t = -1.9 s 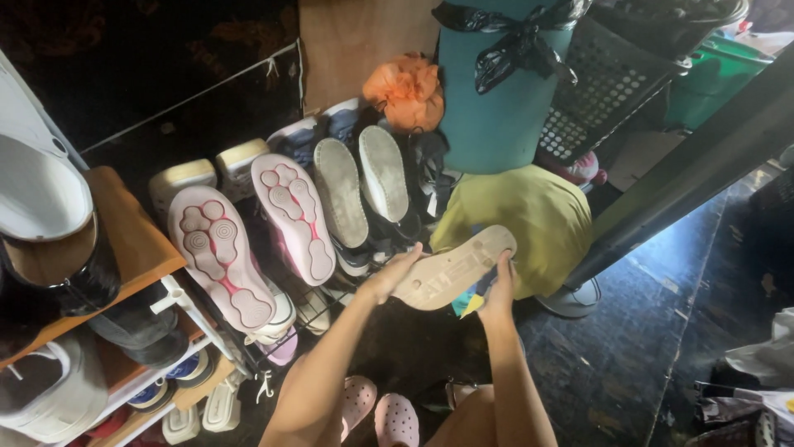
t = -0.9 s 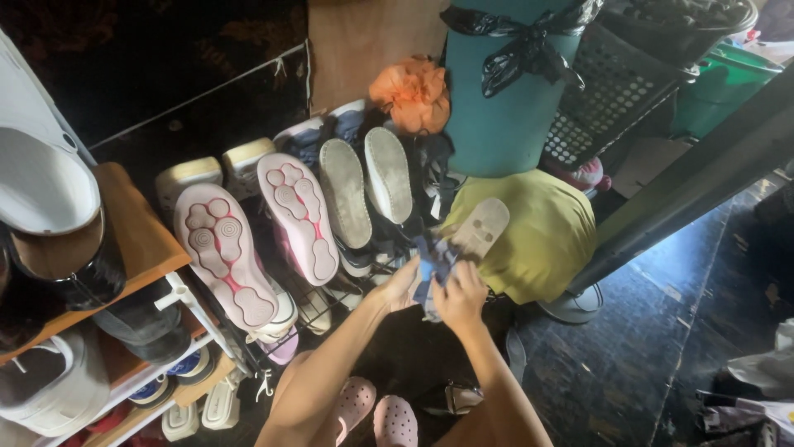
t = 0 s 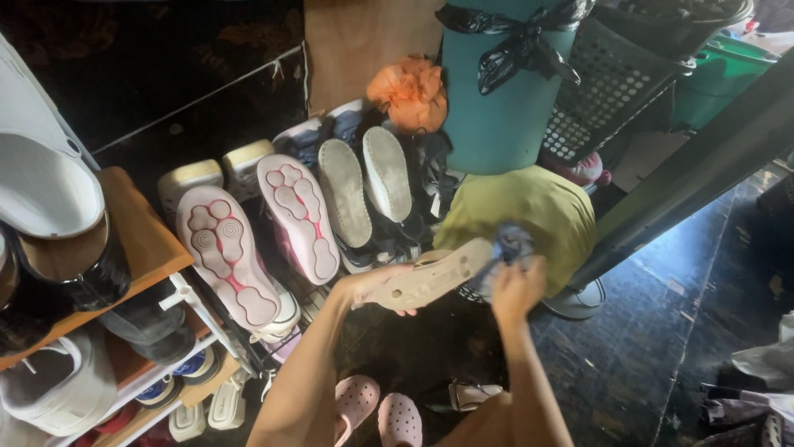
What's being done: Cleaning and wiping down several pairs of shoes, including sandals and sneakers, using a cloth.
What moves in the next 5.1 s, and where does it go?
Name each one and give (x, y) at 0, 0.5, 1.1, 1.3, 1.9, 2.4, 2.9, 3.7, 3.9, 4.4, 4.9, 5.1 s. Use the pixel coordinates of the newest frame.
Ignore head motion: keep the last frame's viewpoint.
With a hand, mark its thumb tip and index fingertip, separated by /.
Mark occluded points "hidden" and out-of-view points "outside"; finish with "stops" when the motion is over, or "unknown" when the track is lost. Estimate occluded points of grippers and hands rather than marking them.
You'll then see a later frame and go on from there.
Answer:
beige cartoon-print flip-flop: (432, 278) (464, 278) (420, 264) (419, 271) (422, 282) (422, 288) (425, 284) (374, 291) (348, 293) (319, 296) hidden hidden
blue and teal cloth: (509, 251) (424, 346) stops
left hand: (412, 268)/(425, 284) (428, 299)/(441, 243) (371, 233)/(410, 211) (387, 242)/(430, 227) (406, 234)/(436, 244) (411, 237)/(436, 248) (385, 231)/(438, 243) (421, 261)/(421, 252) (450, 279)/(451, 270) (459, 284)/(460, 274) (455, 278)/(458, 266) (444, 273)/(446, 256)
right hand: (498, 269)/(506, 269) (506, 269)/(488, 261) (464, 282)/(458, 273) (431, 275)/(449, 261) (421, 276)/(422, 271) (422, 283)/(425, 281) (453, 284)/(459, 274) (403, 315)/(399, 309) (362, 298)/(359, 290) (320, 291)/(320, 287) (323, 285)/(326, 271) (365, 278)/(364, 267)

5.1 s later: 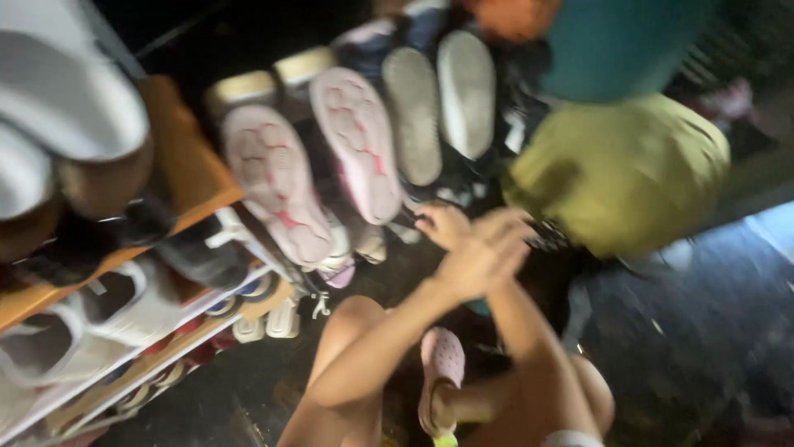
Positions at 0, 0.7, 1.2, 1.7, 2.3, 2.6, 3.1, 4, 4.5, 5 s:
beige cartoon-print flip-flop: hidden (600, 442) (573, 428) (781, 301) (546, 191) (521, 132) (507, 120) (438, 205) (474, 260) (455, 222)
blue and teal cloth: (479, 305) (479, 305) (479, 305) (479, 305) (490, 279) (495, 266) (504, 244) (460, 248) (485, 168) (491, 288)
left hand: (522, 251)/(529, 232) (625, 372)/(641, 364) (614, 359)/(625, 347) (559, 256)/(553, 228) (450, 194)/(497, 207) (446, 186)/(492, 206) (457, 180)/(501, 195) (428, 159)/(469, 168) (465, 179)/(494, 182) (422, 166)/(469, 169)
right hand: (419, 225)/(420, 212) (553, 369)/(582, 369) (515, 411)/outside (535, 289)/(595, 264) (481, 248)/(477, 240) (471, 232)/(465, 227) (506, 235)/(504, 231) (481, 286)/(448, 258) (522, 205)/(491, 171) (525, 308)/(499, 284)

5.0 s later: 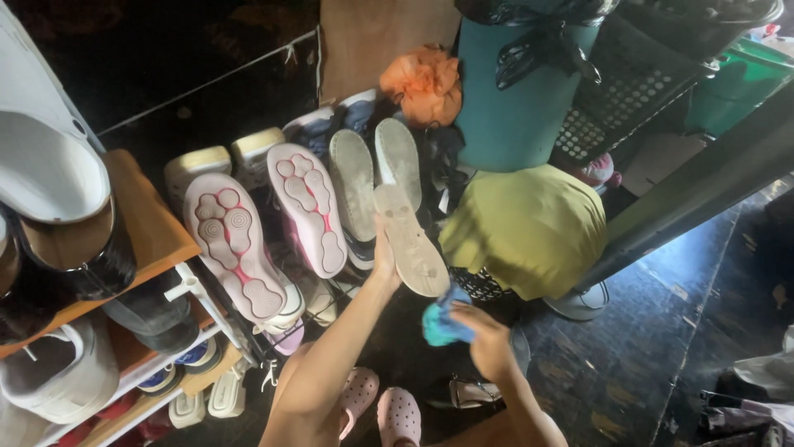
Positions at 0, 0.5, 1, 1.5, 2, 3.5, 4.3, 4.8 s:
beige cartoon-print flip-flop: (411, 241) (416, 260) (450, 291) (438, 288) (445, 296) (429, 242) (365, 306) (338, 330)
blue and teal cloth: (447, 319) (447, 281) (500, 260) (476, 237) (465, 272) (422, 301) (420, 347) (420, 347)
left hand: (376, 215)/(416, 215) (396, 240)/(428, 248) (438, 262)/(449, 282) (438, 258)/(459, 276) (439, 266)/(457, 285) (401, 234)/(437, 238) (339, 304)/(376, 298) (310, 331)/(354, 326)
right hand: (477, 328)/(452, 309) (452, 291)/(458, 268) (506, 262)/(505, 252) (473, 273)/(469, 247) (466, 280)/(463, 263) (441, 330)/(421, 310) (387, 279)/(380, 266) (334, 260)/(334, 247)

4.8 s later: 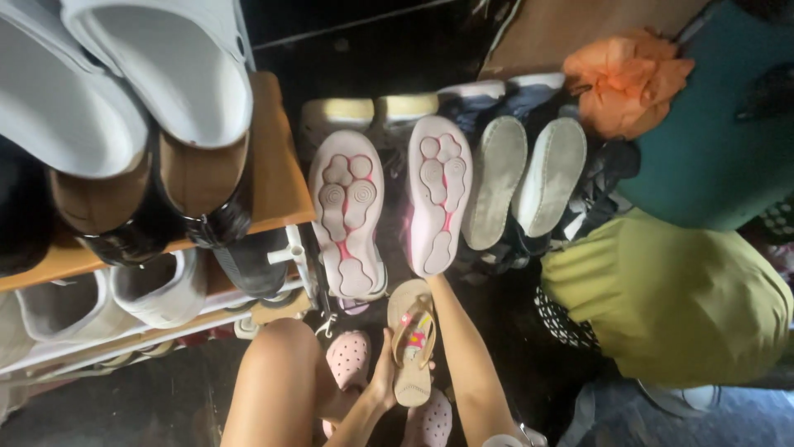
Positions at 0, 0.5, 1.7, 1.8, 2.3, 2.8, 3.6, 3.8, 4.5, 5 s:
beige cartoon-print flip-flop: hidden (458, 270) (493, 387) (490, 384) (550, 419) (509, 374) (501, 381) (501, 377) (509, 374) (506, 365)
beige cartoon-print flip-flop: (412, 341) (432, 352) (497, 325) (489, 317) (484, 325) (474, 310) (468, 318) (470, 316) (479, 314) (473, 316)
left hand: (385, 328)/(428, 345) (406, 334)/(449, 354) (477, 328)/(497, 337) (469, 322)/(491, 329) (465, 318)/(456, 277) (461, 311)/(466, 291) (429, 291)/(480, 266) (433, 288)/(484, 271) (482, 309)/(495, 292) (472, 306)/(491, 295)
right hand: (427, 254)/(432, 241) (466, 284)/(467, 272) (526, 319)/(525, 308) (540, 327)/(534, 324) outside outside/(532, 438) (504, 438)/(509, 412) (511, 429)/(509, 409) (510, 427)/(533, 397) (525, 411)/(544, 393)

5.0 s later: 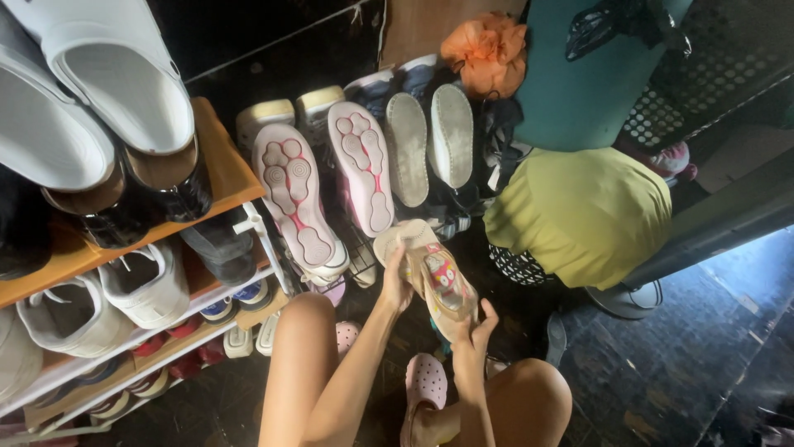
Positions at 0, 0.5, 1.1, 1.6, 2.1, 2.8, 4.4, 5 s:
beige cartoon-print flip-flop: (447, 288) (445, 304) (435, 303) (425, 322) (434, 316) (429, 314) (387, 282) (378, 291)
beige cartoon-print flip-flop: (406, 255) (409, 271) (410, 272) (411, 289) (422, 289) (416, 292) (380, 273) (373, 290)
cream slingback shoe: (362, 267) (362, 267) (362, 267) (362, 267) (362, 267) (362, 267) (395, 262) (434, 267)
left hand: (400, 244)/(417, 236) (379, 263)/(423, 254) (396, 279)/(432, 272) (398, 286)/(445, 301) (400, 297)/(438, 298) (408, 318)/(409, 313) (383, 305)/(384, 297) (366, 268)/(374, 264)
right hand: (469, 317)/(482, 300) (477, 320)/(477, 309) (461, 322)/(461, 320) (444, 302)/(450, 298) (448, 296)/(457, 303) (436, 296)/(440, 301) (395, 269)/(408, 255) unknown

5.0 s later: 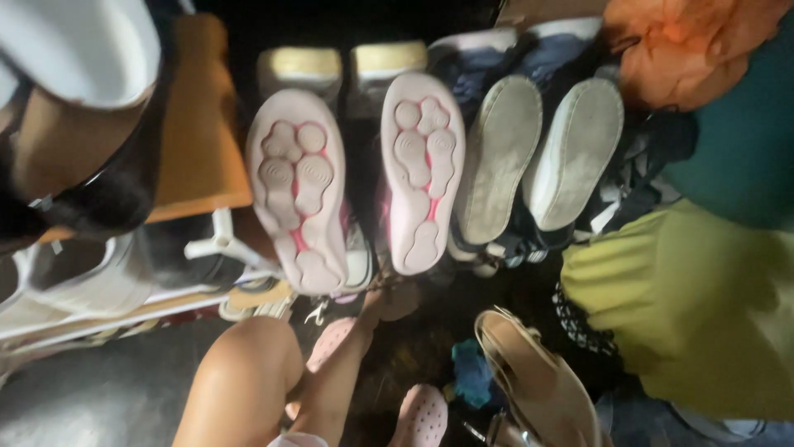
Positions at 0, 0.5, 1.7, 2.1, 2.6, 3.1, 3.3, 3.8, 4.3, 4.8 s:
beige cartoon-print flip-flop: (397, 298) hidden hidden hidden (396, 263) stops
beige cartoon-print flip-flop: (392, 293) hidden hidden hidden (395, 257) stops
blue and teal cloth: (470, 374) (470, 374) (470, 374) (470, 374) (470, 374) (470, 374) (470, 374) (492, 365) (488, 354) (649, 411)
cream slingback shoe: (473, 312) (515, 336) (383, 255) (366, 277) (395, 251) stops
black strappy sandal with beige insole: (506, 431) (506, 431) (506, 431) (506, 431) (506, 431) (506, 431) (506, 431) (506, 431) (515, 431) (564, 368)
left hand: (392, 267)/(403, 264) (399, 269)/(401, 260) (367, 325)/(369, 312) (366, 323)/(371, 311) (469, 370)/(503, 350) (526, 382)/(551, 360) (518, 407)/(542, 397) (474, 417)/(485, 405) (479, 430)/(481, 414) (526, 403)/(528, 374)

